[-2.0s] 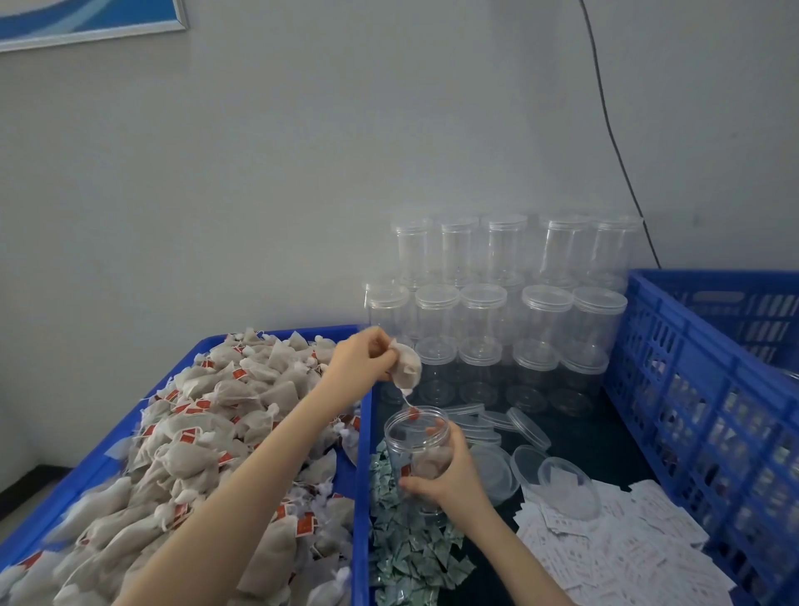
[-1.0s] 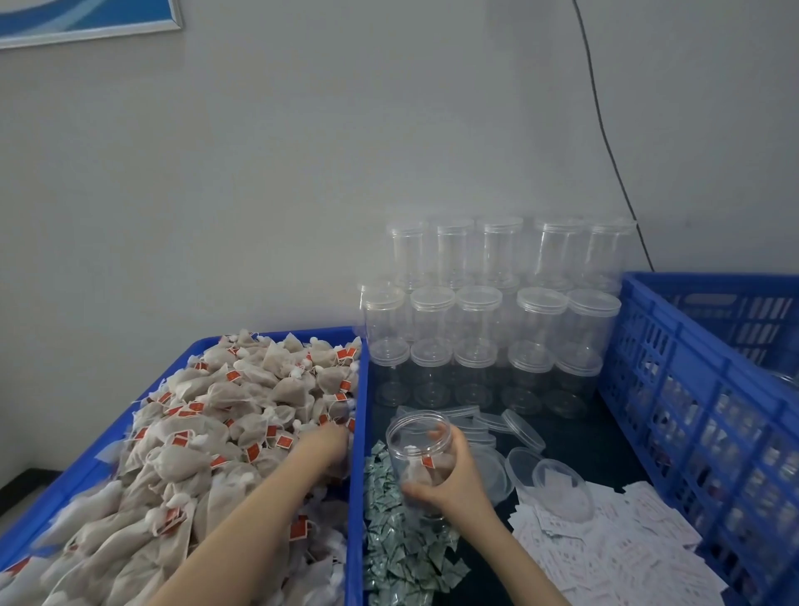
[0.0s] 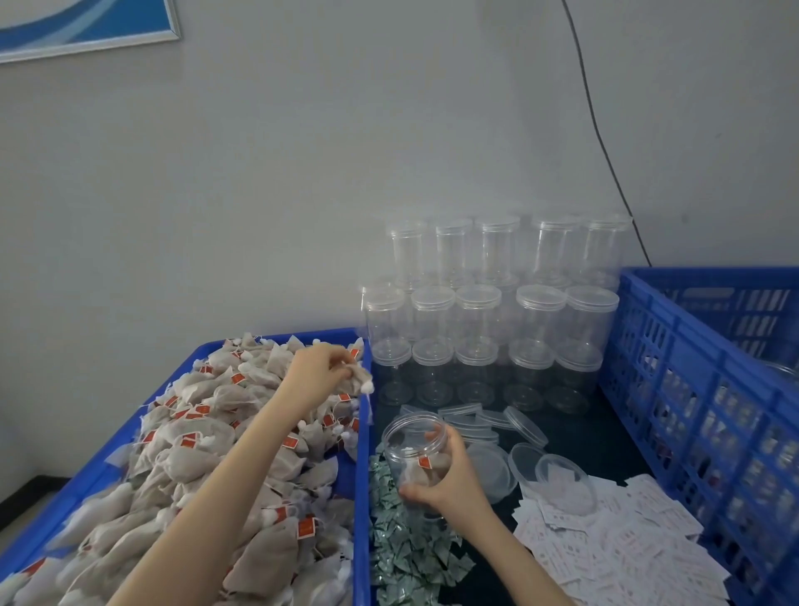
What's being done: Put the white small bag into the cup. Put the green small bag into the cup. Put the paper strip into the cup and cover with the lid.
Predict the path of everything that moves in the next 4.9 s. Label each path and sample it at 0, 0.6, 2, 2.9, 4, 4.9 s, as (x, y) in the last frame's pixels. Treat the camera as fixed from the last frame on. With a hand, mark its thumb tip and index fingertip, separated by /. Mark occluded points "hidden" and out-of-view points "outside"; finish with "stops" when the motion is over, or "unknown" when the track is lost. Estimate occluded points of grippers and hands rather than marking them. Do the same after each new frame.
clear plastic jar: (418, 459) (418, 463) (419, 466) (483, 449) (501, 490) (596, 453)
white tea bag with red tag: (358, 377) (425, 455) hidden hidden hidden hidden
white tea bag with red tag: hidden hidden (404, 361) (493, 436) hidden hidden
left hand: (350, 366)/(356, 367) (429, 465)/(427, 462) (408, 352)/(408, 343) (437, 391)/(448, 387) (472, 419)/(472, 413) (559, 510)/(554, 501)
right hand: (395, 496)/(424, 429) (392, 499)/(419, 429) (395, 501)/(429, 432) (458, 472)/(493, 417) (475, 518)/(506, 455) (562, 481)/(613, 421)

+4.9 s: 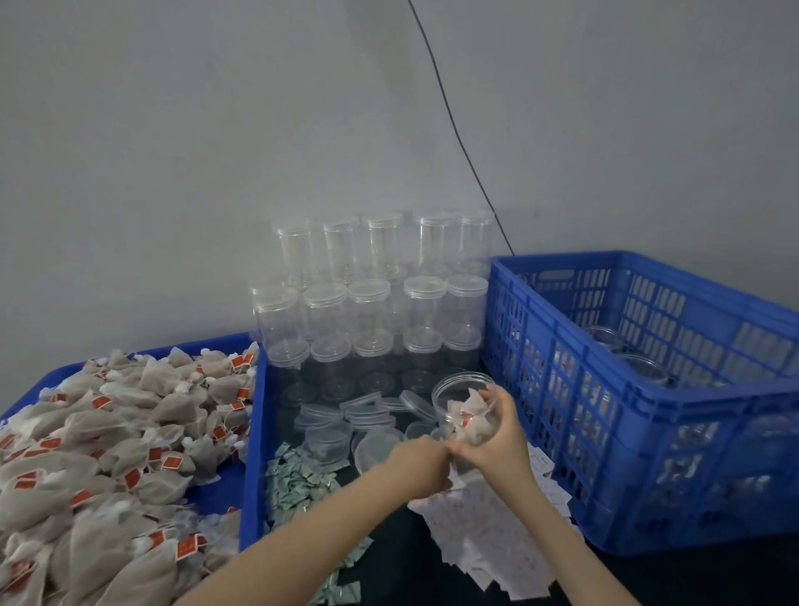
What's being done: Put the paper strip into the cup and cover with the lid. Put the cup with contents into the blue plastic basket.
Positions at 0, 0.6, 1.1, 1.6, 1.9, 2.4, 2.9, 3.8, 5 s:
clear plastic jar: (467, 417) (510, 399) (505, 396) (477, 411) (475, 415) (456, 411) (461, 400) (710, 298) (640, 380)
white printed paper strip: hidden hidden (461, 443) (465, 398) (467, 418) (474, 417) (459, 400) (697, 294) (639, 370)
left hand: (443, 474)/(440, 467) (517, 484)/(514, 480) (453, 488)/(466, 480) (480, 385)/(481, 383) (468, 393)/(474, 406) (463, 423)/(451, 373) (475, 412)/(466, 353) (500, 365)/(515, 363) (454, 406)/(462, 407)
right hand: (441, 447)/(479, 388) (479, 421)/(521, 368) (473, 414)/(519, 366) (443, 433)/(488, 380) (445, 440)/(486, 386) (462, 412)/(464, 368) (439, 383)/(457, 366) (683, 266)/(707, 244) (632, 349)/(651, 331)

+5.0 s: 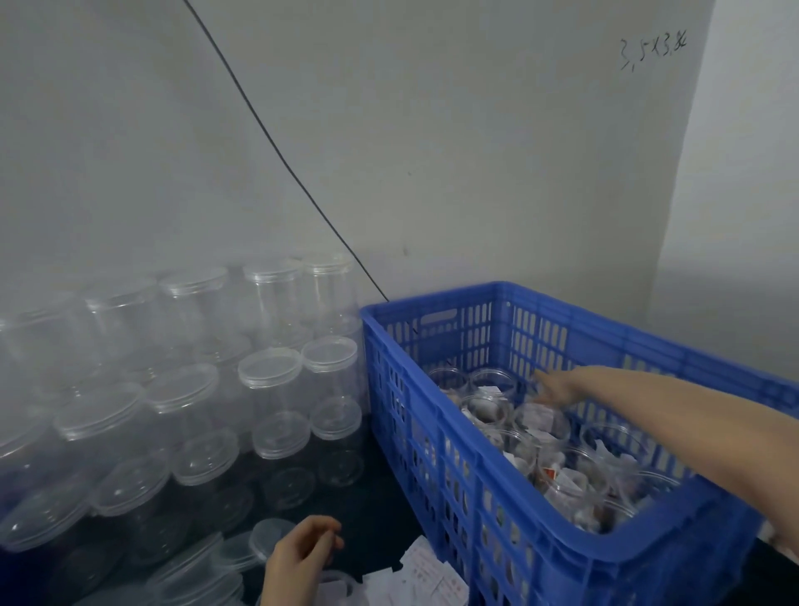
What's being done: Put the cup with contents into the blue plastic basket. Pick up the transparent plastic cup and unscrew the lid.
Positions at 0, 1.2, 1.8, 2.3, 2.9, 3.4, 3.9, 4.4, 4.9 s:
clear plastic jar: (333, 394) (333, 394) (327, 397) (224, 493) outside outside outside outside outside
clear plastic screw lid: (330, 352) (330, 352) (333, 352) (221, 431) (131, 578) (108, 589) (134, 550) (141, 597) (194, 593)
left hand: (327, 538)/(338, 539) (222, 531)/(243, 521) (199, 517)/(217, 507) (232, 476)/(171, 396) outside/(158, 500) outside/(144, 537) (187, 553)/(102, 511) outside/(140, 507) outside/(128, 537)
right hand: (527, 398)/(540, 370) (306, 362)/(333, 330) (319, 380)/(347, 347) (215, 492)/(236, 417) outside/(119, 599) outside/(136, 572) outside/(159, 565) outside/(145, 595) outside/(197, 599)

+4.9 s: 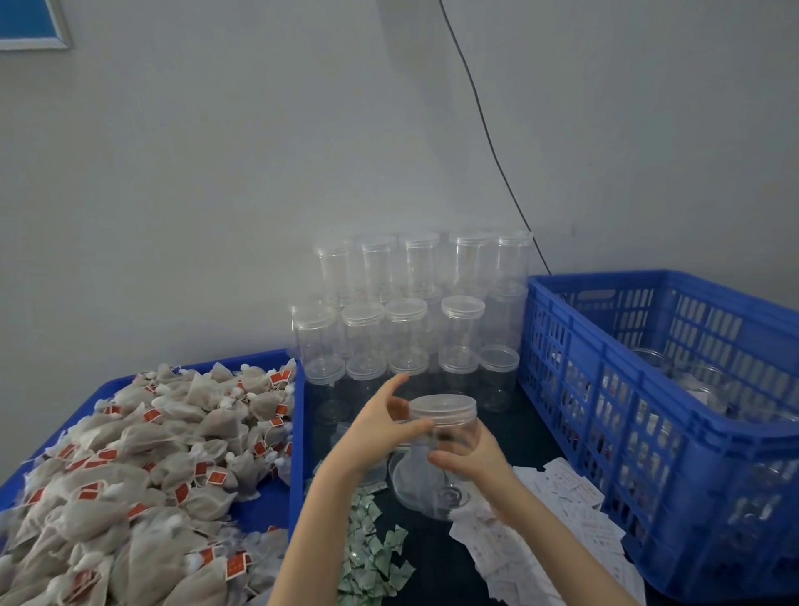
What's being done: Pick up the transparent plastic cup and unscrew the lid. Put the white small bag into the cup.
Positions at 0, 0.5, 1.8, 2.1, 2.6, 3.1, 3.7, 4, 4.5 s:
clear plastic jar: (443, 455) (443, 455) (441, 451) (446, 444) (446, 443) (474, 456) (507, 461) (493, 466) (432, 469)
clear plastic screw lid: (442, 409) (435, 412) (433, 406) (441, 401) (437, 404) (415, 386) (423, 410) (411, 412) hidden
left hand: (435, 421)/(411, 369) (462, 422)/(414, 383) (453, 409)/(418, 381) (456, 405)/(413, 376) (462, 403)/(417, 378) (438, 382)/(397, 377) (439, 405)/(407, 399) (424, 414)/(401, 408) (365, 394)/(359, 393)
right hand: (420, 468)/(438, 417) (412, 463)/(441, 423) (414, 457)/(429, 420) (416, 451)/(445, 414) (412, 451)/(441, 417) (439, 459)/(480, 412) (475, 470)/(512, 427) (463, 476)/(499, 431) (403, 483)/(438, 426)

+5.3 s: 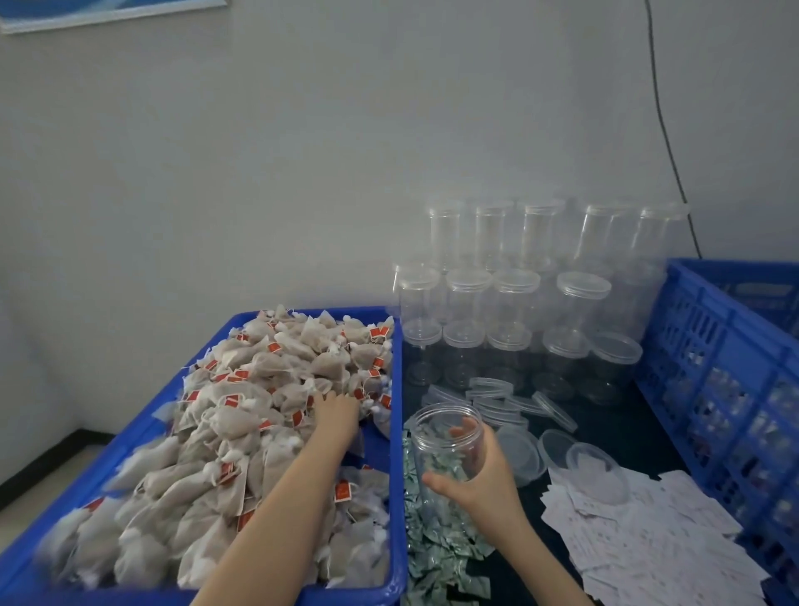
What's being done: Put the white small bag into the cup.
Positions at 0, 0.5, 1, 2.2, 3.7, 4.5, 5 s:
white tea bag with red tag: (353, 435) (422, 357) (447, 374) (455, 477) hidden hidden hidden
white tea bag with red tag: hidden hidden hidden (376, 424) (444, 470) hidden hidden
white tea bag with red tag: hidden hidden hidden hidden hidden (378, 394) (438, 396)
left hand: (349, 419)/(347, 413) (412, 355)/(422, 339) (432, 368)/(444, 356) (374, 433)/(376, 426) (377, 493)/(378, 471) (379, 371)/(378, 376) (434, 381)/(435, 378)

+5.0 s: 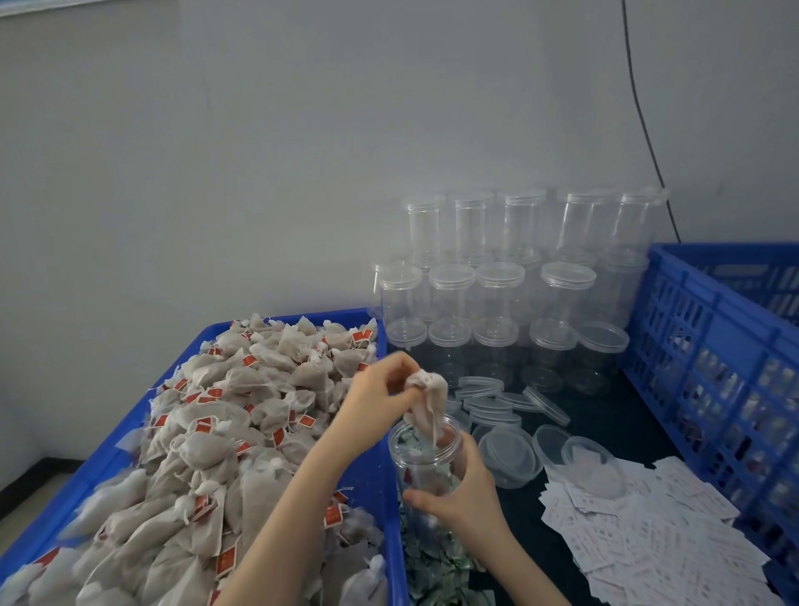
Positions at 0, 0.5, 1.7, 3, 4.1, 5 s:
clear plastic jar: (428, 472) (437, 479) (437, 470) (445, 470) (452, 463) (516, 474)
white tea bag with red tag: (428, 404) (438, 480) hidden hidden hidden hidden
white tea bag with red tag: hidden hidden (415, 392) (449, 468) hidden hidden
white tea bag with red tag: hidden hidden hidden hidden (456, 449) (516, 471)
left hand: (423, 388)/(425, 384) (437, 454)/(457, 452) (406, 366)/(410, 356) (289, 419)/(290, 416) (456, 437)/(459, 424) (504, 419)/(515, 422)
right hand: (399, 501)/(431, 429) (402, 510)/(434, 432) (409, 505)/(441, 431) (416, 509)/(447, 431) (418, 499)/(452, 427) (485, 506)/(517, 430)

